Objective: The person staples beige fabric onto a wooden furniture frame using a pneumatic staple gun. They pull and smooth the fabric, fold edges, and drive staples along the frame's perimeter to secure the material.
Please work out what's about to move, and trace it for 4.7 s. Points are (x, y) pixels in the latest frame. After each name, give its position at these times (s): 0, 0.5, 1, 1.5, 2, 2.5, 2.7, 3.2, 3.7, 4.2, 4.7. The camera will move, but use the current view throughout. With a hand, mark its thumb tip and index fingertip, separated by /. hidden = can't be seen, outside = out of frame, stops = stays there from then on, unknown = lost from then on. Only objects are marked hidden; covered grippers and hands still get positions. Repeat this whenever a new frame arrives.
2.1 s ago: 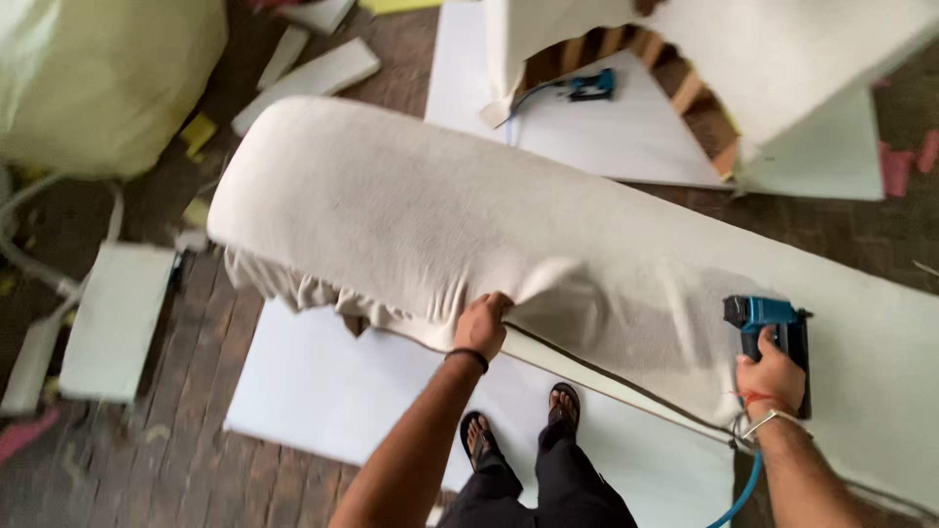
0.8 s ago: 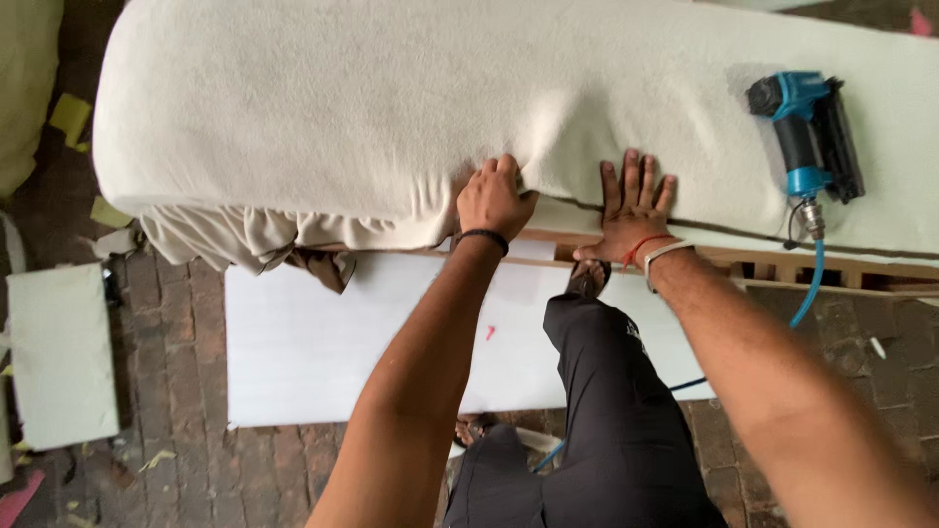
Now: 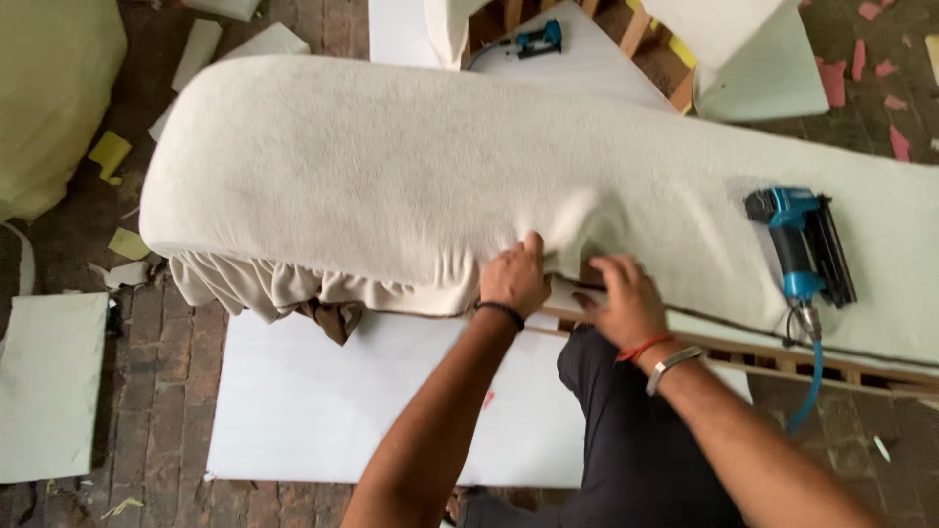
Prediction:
blue and black pneumatic staple gun: (797, 242) (797, 242) (797, 242) (797, 242) (797, 242) (797, 242) (797, 242) (797, 242) (797, 242) (797, 242) (756, 275)
beige fabric with brown edge: (484, 183) (483, 183) (485, 199) (486, 202) (504, 212) (531, 216) (511, 197) (512, 207) stops
left hand: (545, 273)/(532, 252) (554, 274)/(543, 272) (559, 314)/(552, 317) (553, 340)/(549, 339) (378, 63)/(359, 52) (595, 160)/(607, 124) (585, 271)/(606, 231) (561, 320)/(582, 277) (559, 321)/(581, 273) (537, 322)/(563, 274) (535, 320)/(562, 266)
right hand: (580, 296)/(598, 261) (587, 265)/(572, 250) (578, 311)/(575, 313) (565, 346)/(561, 349) (571, 383)/(585, 386) (583, 388)/(587, 382) (582, 389)/(582, 383) (555, 342)/(551, 341) (543, 329)/(538, 328) (692, 290)/(712, 271) (725, 302)/(768, 277)

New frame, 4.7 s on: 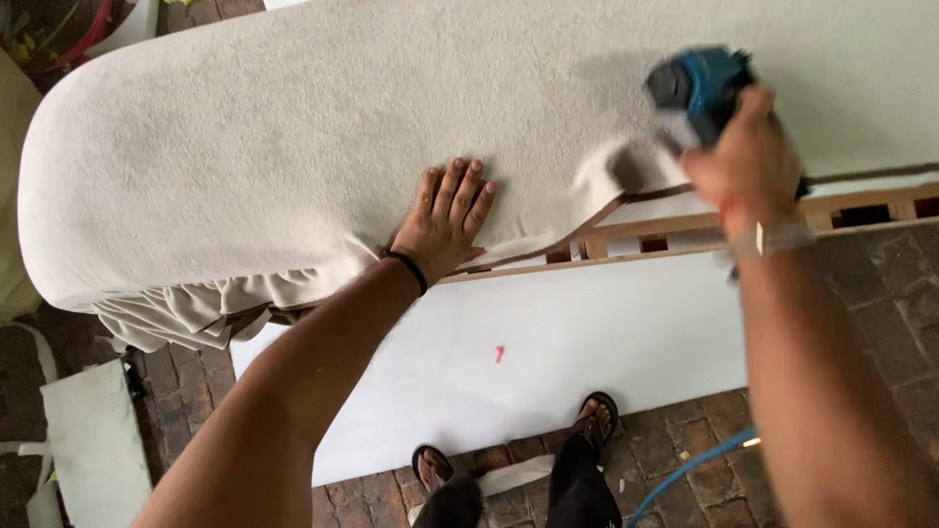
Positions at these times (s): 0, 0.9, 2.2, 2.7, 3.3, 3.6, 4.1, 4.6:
blue and black pneumatic staple gun: (719, 111) (498, 306) (521, 109) (498, 135) stops
beige fabric with brown edge: (411, 132) (408, 157) (352, 156) (344, 162) (348, 158) (336, 150) (326, 157) (324, 148)
left hand: (483, 253)/(488, 182) (483, 239)/(506, 192) (437, 284)/(425, 268) (391, 261)/(383, 243) (378, 284)/(379, 281) (376, 281)/(374, 274) (372, 262)/(371, 254) (381, 280)/(378, 271)
right hand: (692, 160)/(739, 109) (494, 325)/(504, 299) (520, 136)/(520, 87) (430, 218)/(453, 218) (435, 217)/(459, 229) (423, 213)/(446, 227) (442, 230)/(462, 231) (396, 219)/(404, 216)

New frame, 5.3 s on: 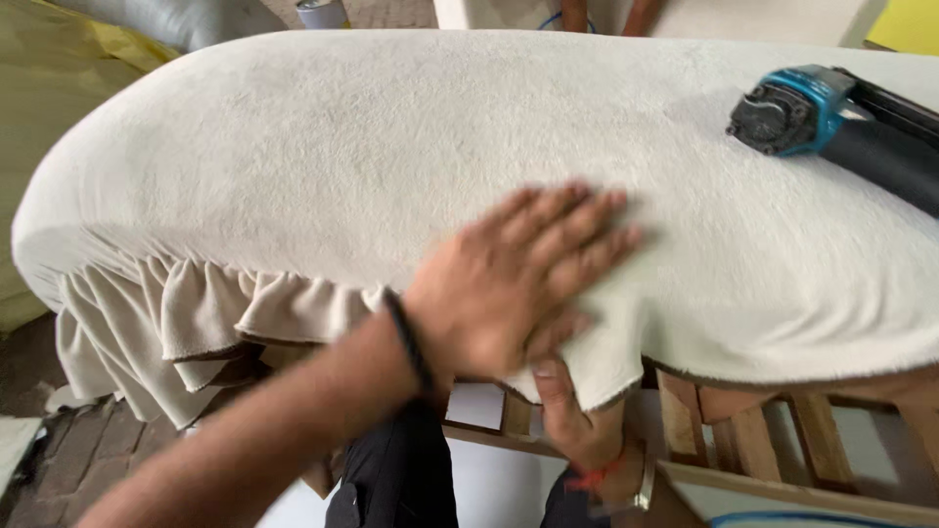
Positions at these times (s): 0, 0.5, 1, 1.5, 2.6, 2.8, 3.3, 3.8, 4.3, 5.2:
blue and black pneumatic staple gun: (848, 129) (848, 129) (848, 129) (848, 129) (588, 433) (569, 438) (500, 423) (781, 502) (725, 434) (607, 406)
beige fabric with brown edge: (477, 169) (472, 186) (472, 180) (452, 173) (511, 192) (517, 197) (523, 186) (560, 198) (560, 194) (556, 185)
left hand: (592, 325)/(632, 232) (498, 336)/(508, 361) (516, 327)/(537, 336) (532, 341)/(548, 356) (554, 337)/(563, 369) (555, 335)/(575, 350) (566, 349)/(568, 345) (649, 310)/(660, 370) (605, 330)/(610, 350) (584, 333)/(597, 339)
right hand: (547, 362)/(564, 306) (537, 325)/(522, 323) (521, 322)/(526, 342) (454, 405)/(399, 288) (552, 437)/(571, 434) (537, 446)/(559, 435) (501, 451)/(532, 393) (693, 501)/(723, 518) (659, 442)/(678, 452) (600, 432)/(628, 378)

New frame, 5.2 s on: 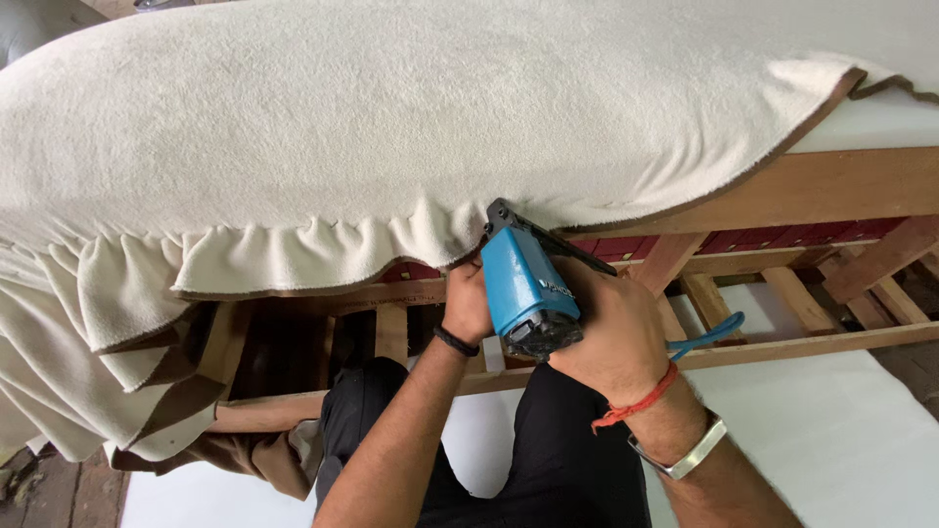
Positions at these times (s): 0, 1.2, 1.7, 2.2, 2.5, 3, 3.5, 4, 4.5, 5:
blue and black pneumatic staple gun: (528, 285) (658, 311) (578, 314) (492, 289) (535, 286) (520, 278) (365, 309) (393, 320) (659, 395) outside
beige fabric with brown edge: (455, 132) (431, 122) (402, 119) (420, 124) (425, 121) (341, 122) (319, 126) (339, 126) (464, 154) (572, 156)
left hand: (507, 258)/(519, 261) (580, 303)/(588, 275) (451, 251)/(446, 202) (446, 252)/(455, 236) (449, 247)/(461, 226) (270, 267)/(278, 225) (294, 269)/(304, 245) (294, 268)/(303, 249) (578, 303)/(608, 258) (732, 273)/(743, 169)
right hand: (529, 311)/(540, 264) (627, 331)/(657, 299) (543, 340)/(561, 337) (477, 317)/(501, 326) (512, 308)/(531, 319) (497, 311)/(522, 299) (354, 344)/(373, 344) (389, 349)/(396, 312) (666, 413)/(697, 347) outside

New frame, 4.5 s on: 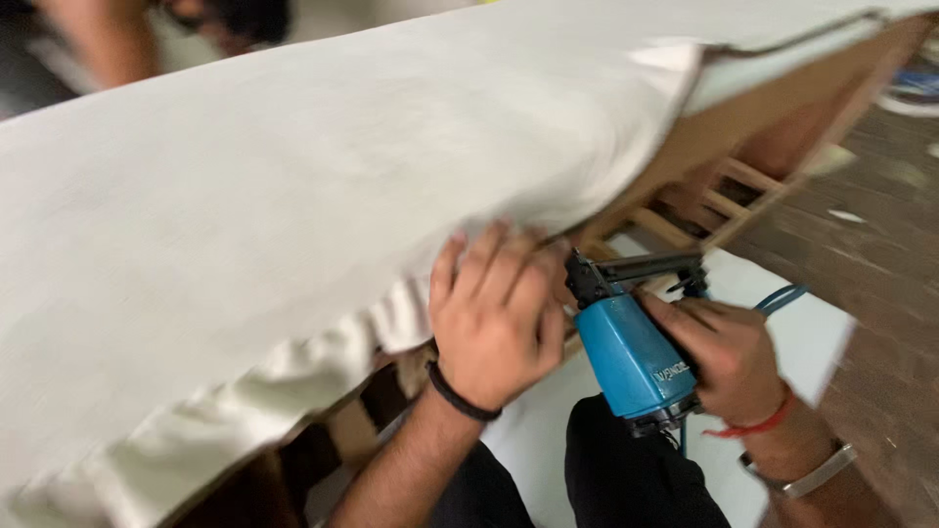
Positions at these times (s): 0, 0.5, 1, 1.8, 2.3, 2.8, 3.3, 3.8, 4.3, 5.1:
blue and black pneumatic staple gun: (637, 337) outside (817, 260) (776, 281) stops
beige fabric with brown edge: (381, 198) (467, 171) (592, 41) (491, 70) (480, 68) (484, 65) (525, 60) (544, 68) (578, 63) (561, 62)
left hand: (538, 292)/(548, 244) (626, 221)/(606, 139) (681, 135)/(633, 65) (558, 101)/(541, 77) (570, 83)/(554, 60) (578, 80)/(564, 56) (596, 78)/(598, 63) (627, 79)/(629, 69) (649, 91)/(654, 81) (652, 73)/(650, 70)
right hand: (636, 352)/(637, 287) (928, 392)/(856, 340) (830, 273)/(787, 244) (709, 213)/(694, 215) (632, 70)/(611, 48) (641, 50)/(628, 38) (674, 46)/(663, 35) (698, 65)/(682, 42) (721, 64)/(705, 42) (710, 54)/(696, 43)

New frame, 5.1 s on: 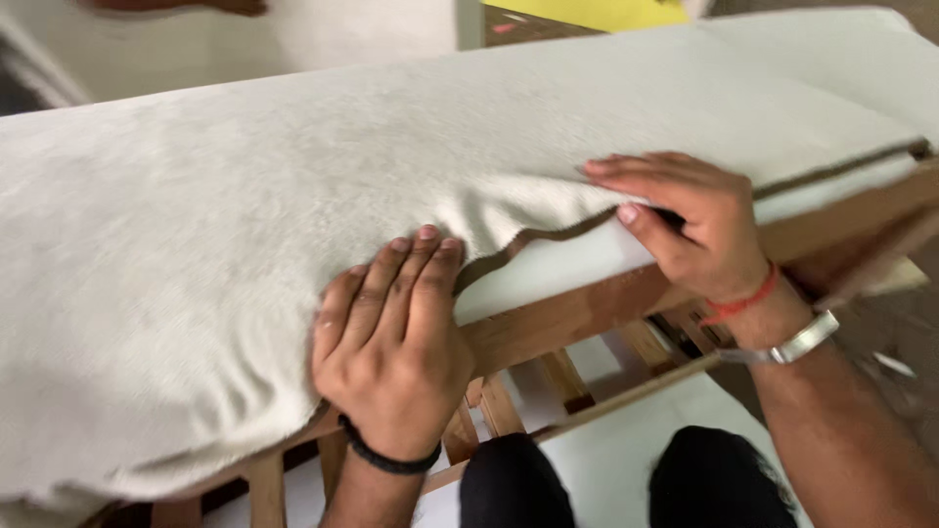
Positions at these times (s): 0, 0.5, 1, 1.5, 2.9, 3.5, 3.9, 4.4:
beige fabric with brown edge: (337, 198) (287, 163) (268, 144) (306, 172) (341, 192) (315, 202) (344, 186) (413, 197)
left hand: (434, 255)/(446, 243) (405, 208)/(412, 202) (392, 179)/(401, 190) (412, 209)/(400, 224) (483, 335)/(434, 300) (448, 326)/(438, 298) (494, 303)/(479, 321) (215, 123)/(212, 135)
right hand: (616, 201)/(597, 182) (550, 220)/(534, 176) (510, 252)/(512, 204) (505, 296)/(522, 203) (531, 305)/(520, 265) (498, 320)/(503, 267) (563, 260)/(557, 288) (643, 377)/(637, 385)

